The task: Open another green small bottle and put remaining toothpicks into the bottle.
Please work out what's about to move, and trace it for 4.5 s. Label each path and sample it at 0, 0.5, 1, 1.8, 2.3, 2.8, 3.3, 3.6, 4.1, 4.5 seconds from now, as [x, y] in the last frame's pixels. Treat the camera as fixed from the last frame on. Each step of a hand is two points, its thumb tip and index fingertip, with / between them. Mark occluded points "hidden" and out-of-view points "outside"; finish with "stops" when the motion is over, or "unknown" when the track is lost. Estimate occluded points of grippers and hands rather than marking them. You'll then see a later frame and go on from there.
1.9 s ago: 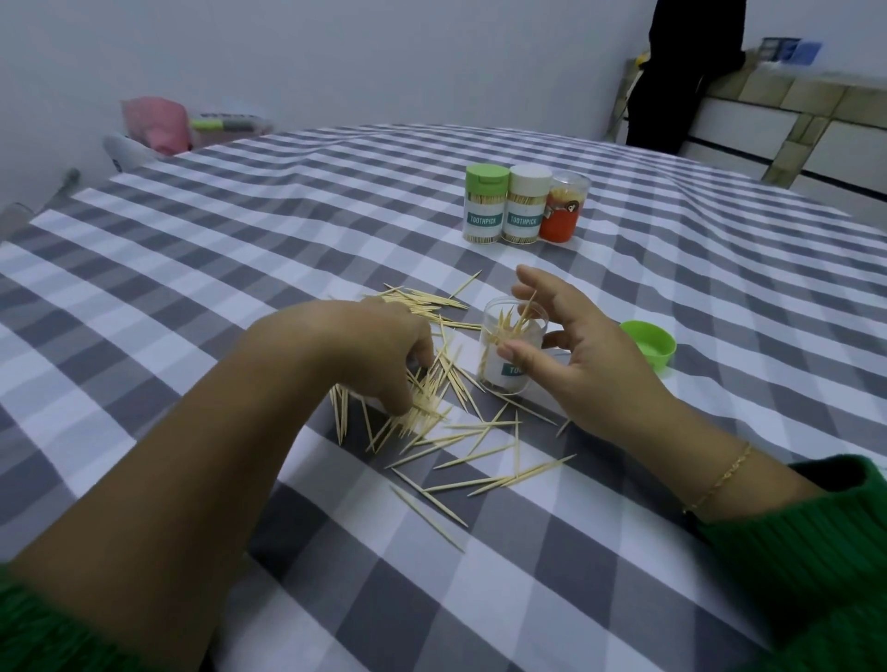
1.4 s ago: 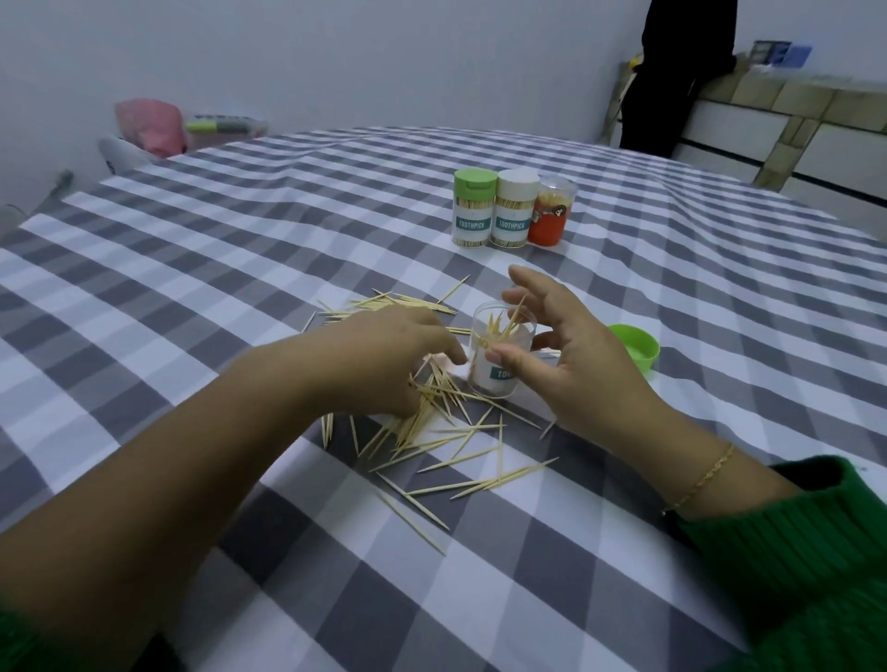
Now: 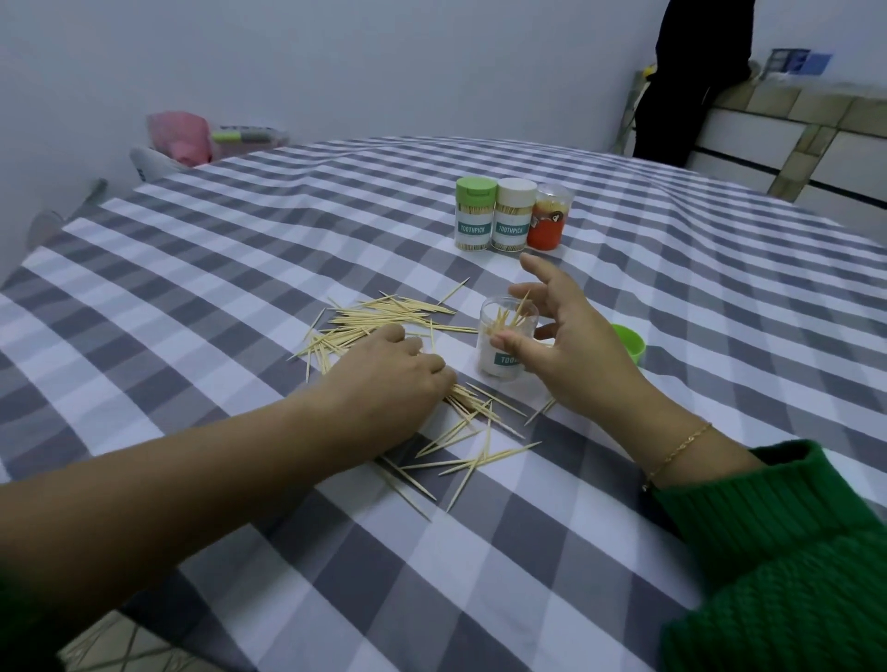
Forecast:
clear open toothpick bottle: [506, 337] [509, 336] [507, 334] [508, 338] [510, 337] [476, 321] [472, 321] [467, 319] [454, 314] [456, 317]
bunch of wooden toothpicks: [457, 395] [455, 377] [416, 240] [497, 286] hidden hidden hidden hidden hidden hidden
small bunch of wooden toothpicks: hidden hidden hidden hidden [559, 396] [548, 402] [583, 385] [560, 370] [522, 351] [514, 349]
left hand: [425, 380]/[426, 388] [431, 366]/[445, 369] [421, 236]/[431, 224] [508, 290]/[517, 277] [513, 279]/[512, 268] [498, 325]/[463, 245] [494, 325]/[458, 249] [485, 323]/[451, 247] [471, 318]/[437, 241] [476, 323]/[444, 244]
right hand: [488, 332]/[517, 247] [493, 328]/[523, 244] [492, 329]/[518, 247] [495, 329]/[523, 246] [557, 312]/[545, 251] [543, 395]/[538, 392] [587, 382]/[582, 375] [554, 366]/[549, 359] [514, 343]/[505, 325] [522, 333]/[507, 337]

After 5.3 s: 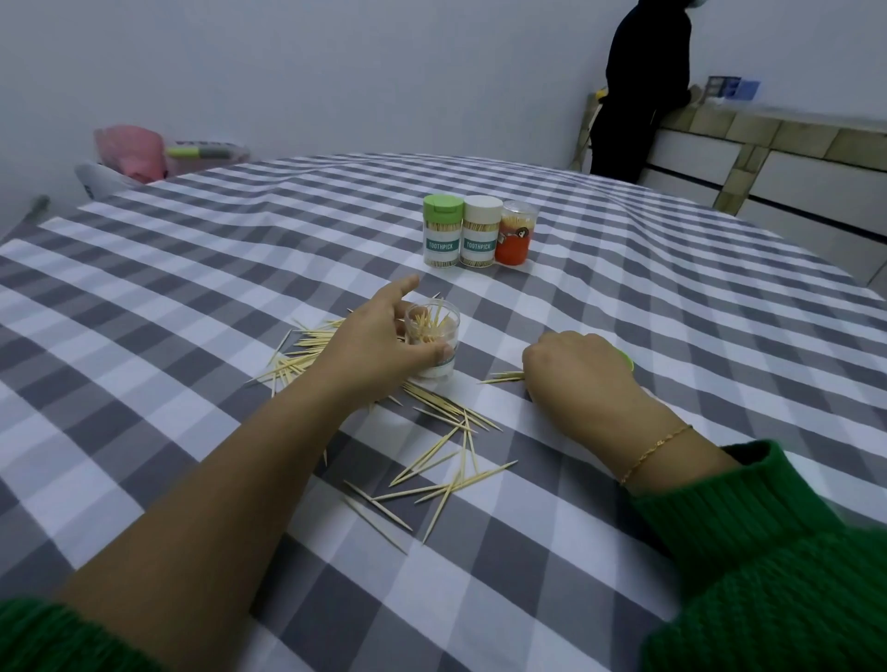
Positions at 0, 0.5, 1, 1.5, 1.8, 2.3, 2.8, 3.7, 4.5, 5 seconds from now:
clear open toothpick bottle: [432, 338] [444, 342] [484, 354] [485, 355] [483, 357] [494, 356] [495, 355] [508, 352] [493, 352] [493, 356]
small bunch of wooden toothpicks: [513, 376] [536, 331] [516, 289] hidden hidden hidden hidden hidden hidden hidden
bunch of wooden toothpicks: hidden hidden hidden [456, 416] [456, 416] [455, 420] [450, 421] [459, 406] [453, 240] [487, 316]
left hand: [452, 345]/[419, 266] [465, 350]/[432, 271] [504, 367]/[467, 277] [488, 370]/[459, 272] [426, 375]/[454, 342] [471, 476]/[462, 386] [451, 421]/[446, 405] [435, 392]/[436, 395] [462, 238]/[466, 221] [495, 304]/[493, 290]
right hand: [531, 361]/[529, 360] [525, 319]/[523, 340] [512, 285]/[500, 290] [492, 309]/[491, 267] [469, 330]/[469, 285] [474, 331]/[484, 274] [474, 331]/[487, 275] [487, 321]/[506, 270] [471, 335]/[491, 273] [471, 337]/[497, 270]

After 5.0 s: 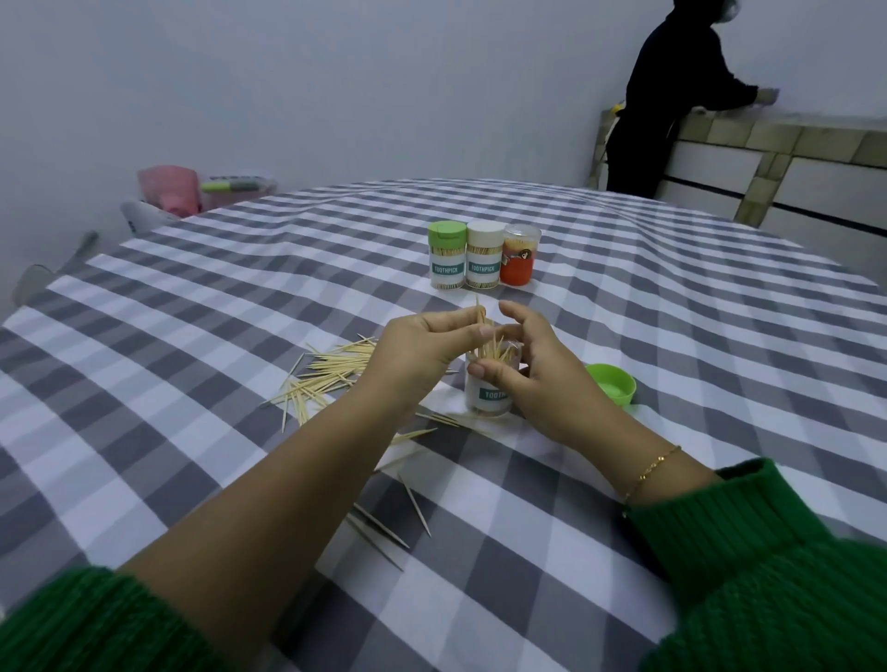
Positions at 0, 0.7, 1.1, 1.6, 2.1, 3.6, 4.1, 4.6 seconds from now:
clear open toothpick bottle: [491, 377] [474, 388] [472, 386] [473, 386] [481, 381] stops
bunch of wooden toothpicks: hidden [390, 515] [390, 516] [404, 452] [449, 442] [415, 423] [430, 426] [432, 425]
left hand: [491, 326]/[490, 313] [428, 399]/[449, 391] [389, 539]/[437, 499] [401, 449]/[407, 435] [436, 424]/[460, 419] [385, 380]/[387, 398] [447, 388]/[419, 401] [419, 411]/[443, 408]
right hand: [468, 358]/[494, 293] [457, 412]/[474, 314] [457, 414]/[474, 322] [458, 415]/[472, 322] [461, 408]/[481, 313] [461, 400]/[482, 314] stops

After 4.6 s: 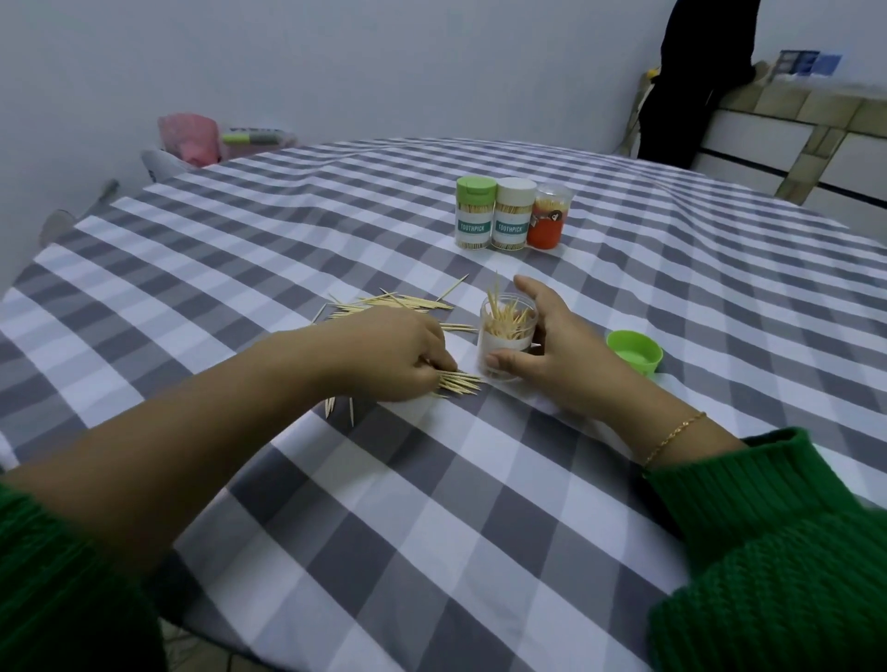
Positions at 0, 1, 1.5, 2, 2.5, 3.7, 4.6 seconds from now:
bunch of wooden toothpicks: [452, 381] [464, 380] [446, 348] [438, 314] [462, 228] [514, 269] hidden
left hand: [441, 365]/[464, 364] [442, 360]/[443, 352] [434, 345]/[424, 362] [419, 315]/[433, 316] [471, 233]/[481, 222] [526, 272]/[537, 259] [488, 253]/[508, 250]

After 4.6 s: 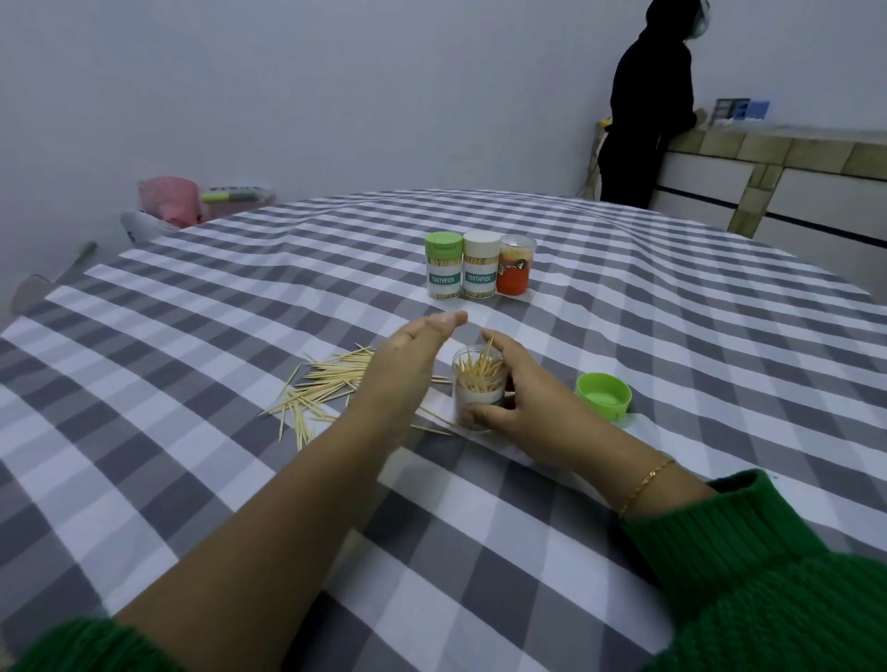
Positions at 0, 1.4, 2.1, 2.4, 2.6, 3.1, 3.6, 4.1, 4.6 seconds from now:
bunch of wooden toothpicks: [346, 369] [400, 368] [390, 322] [412, 296] [442, 314] [458, 335] [474, 357] hidden hidden
left hand: [452, 310]/[472, 305] [380, 366]/[395, 355] [394, 312]/[408, 304] [416, 284]/[427, 271] [447, 303]/[461, 288] [474, 336]/[490, 325] [481, 344]/[494, 330] [488, 414]/[457, 299] [491, 420]/[458, 305]
right hand: [457, 410]/[477, 321] [449, 414]/[475, 325] [449, 413]/[474, 324] [446, 415]/[472, 324] [443, 415]/[464, 323] [470, 333]/[461, 320] [507, 327]/[485, 323] [454, 348]/[458, 307] [460, 356]/[445, 315]

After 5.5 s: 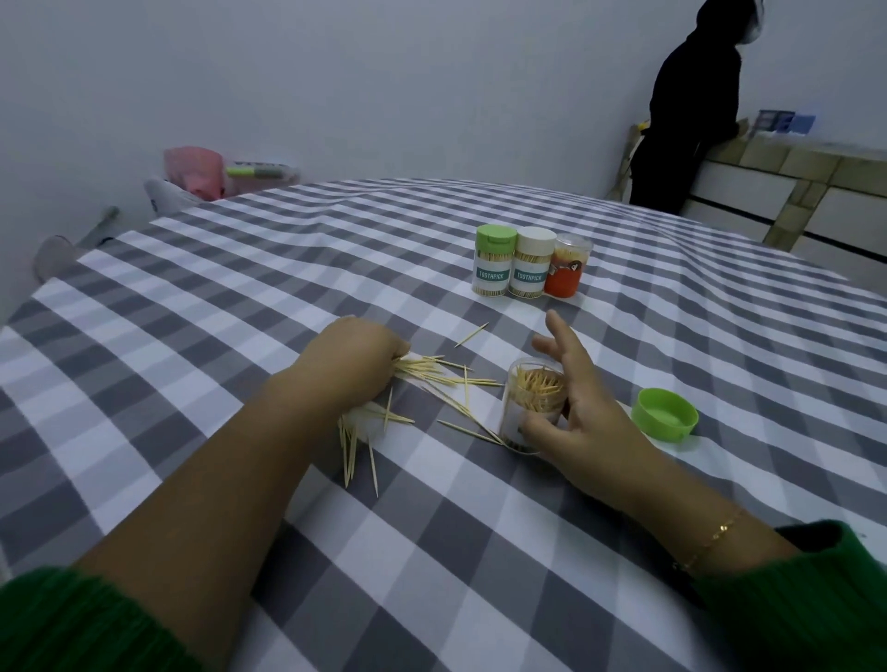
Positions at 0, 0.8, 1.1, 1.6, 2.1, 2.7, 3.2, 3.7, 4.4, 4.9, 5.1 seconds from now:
clear open toothpick bottle: [532, 406] [520, 403] [511, 406] [511, 410] [516, 410] [510, 410] [509, 406] [531, 395] [529, 396] stops
bunch of wooden toothpicks: [413, 366] [430, 309] [471, 291] [516, 341] [529, 353] [523, 369] hidden hidden hidden hidden hidden
small bunch of wooden toothpicks: hidden hidden hidden hidden hidden hidden [460, 414] [461, 416] [468, 382] [475, 372] [469, 350]
left hand: [389, 354]/[406, 344] [441, 308]/[446, 291] [474, 286]/[482, 267] [524, 328]/[530, 313] [536, 347]/[543, 343] [497, 361]/[522, 354] [470, 370]/[500, 343] [468, 413]/[466, 407] [437, 379]/[441, 367] [444, 384]/[450, 364] [441, 368]/[457, 339]
right hand: [515, 410]/[542, 307] [501, 414]/[532, 310] [490, 421]/[525, 313] [486, 419]/[532, 306] [490, 412]/[551, 293] [507, 369]/[498, 310] [493, 404]/[492, 334] [517, 388]/[518, 317] [512, 392]/[513, 323] [502, 398]/[540, 300] [501, 404]/[547, 299]

